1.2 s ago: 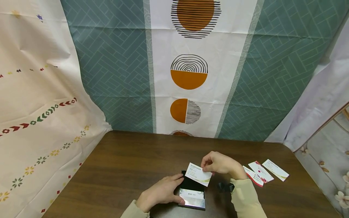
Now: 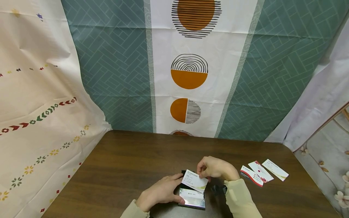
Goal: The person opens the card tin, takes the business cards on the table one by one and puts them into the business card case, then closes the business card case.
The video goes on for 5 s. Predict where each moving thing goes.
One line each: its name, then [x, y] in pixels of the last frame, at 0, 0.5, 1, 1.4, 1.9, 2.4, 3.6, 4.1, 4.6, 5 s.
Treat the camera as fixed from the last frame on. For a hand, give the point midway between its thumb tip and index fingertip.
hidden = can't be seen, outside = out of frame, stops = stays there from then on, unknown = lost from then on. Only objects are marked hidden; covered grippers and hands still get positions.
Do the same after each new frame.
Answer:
white business card with yellow-green swoosh: [195, 181] [192, 186] [191, 189] [192, 189] [193, 190] [192, 193] stops
right hand: [198, 178] [196, 183] [195, 186] [196, 186] [196, 187] [194, 189] [193, 190] [205, 181] [235, 168] [257, 163]

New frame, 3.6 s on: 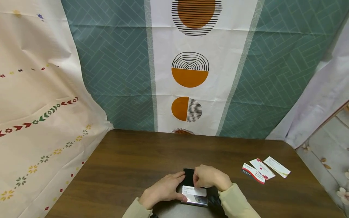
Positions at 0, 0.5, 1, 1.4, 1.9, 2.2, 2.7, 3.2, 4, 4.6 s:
white business card with yellow-green swoosh: [277, 167] [277, 167] [277, 167] [277, 167] [277, 167] [277, 166] [276, 165] [265, 155] [227, 157] [209, 164]
right hand: [195, 188] [207, 179] [237, 166] [259, 161] [277, 165] unknown

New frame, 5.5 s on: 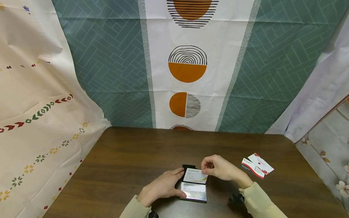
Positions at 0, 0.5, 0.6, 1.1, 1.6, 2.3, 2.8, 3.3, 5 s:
white business card with yellow-green swoosh: [196, 176] [195, 179] [194, 180] [194, 185] [193, 188] stops
right hand: [201, 173] [199, 175] [199, 176] [198, 181] [197, 186] [196, 188] [204, 171] [224, 155] [262, 164]

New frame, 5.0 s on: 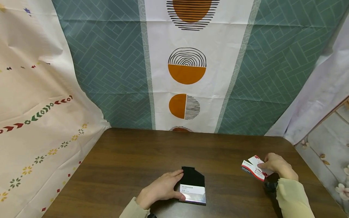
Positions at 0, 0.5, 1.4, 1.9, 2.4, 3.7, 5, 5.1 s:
white business card with red flowers: [260, 165] [260, 164] [255, 159] [241, 156] [225, 154] [196, 173] [193, 184] [193, 184]
right hand: [261, 166] [260, 167] [256, 157] [242, 154] [227, 151] [196, 169] [191, 177] [191, 179]

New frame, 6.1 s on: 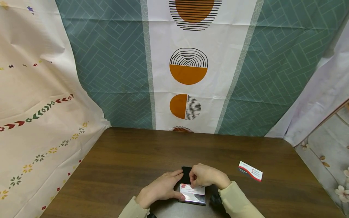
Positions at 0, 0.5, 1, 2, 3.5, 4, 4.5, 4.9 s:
business card with red and dark wave: [250, 171] [250, 171] [250, 171] [250, 171] [251, 172] [253, 172] [252, 170] [245, 166]
right hand: [192, 187] [192, 188] [194, 180] [241, 160] [245, 167] [247, 169] [246, 163] [239, 161]

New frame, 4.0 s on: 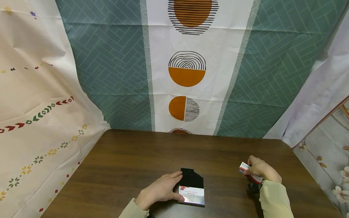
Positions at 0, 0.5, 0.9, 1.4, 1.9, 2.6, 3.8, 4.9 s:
business card with red and dark wave: [251, 173] [250, 170] [243, 166] [223, 167] [210, 170] [199, 181] [192, 188] [191, 192]
right hand: [246, 170] [244, 164] [238, 162] [219, 161] [206, 165] [194, 175] [187, 184] [186, 190]

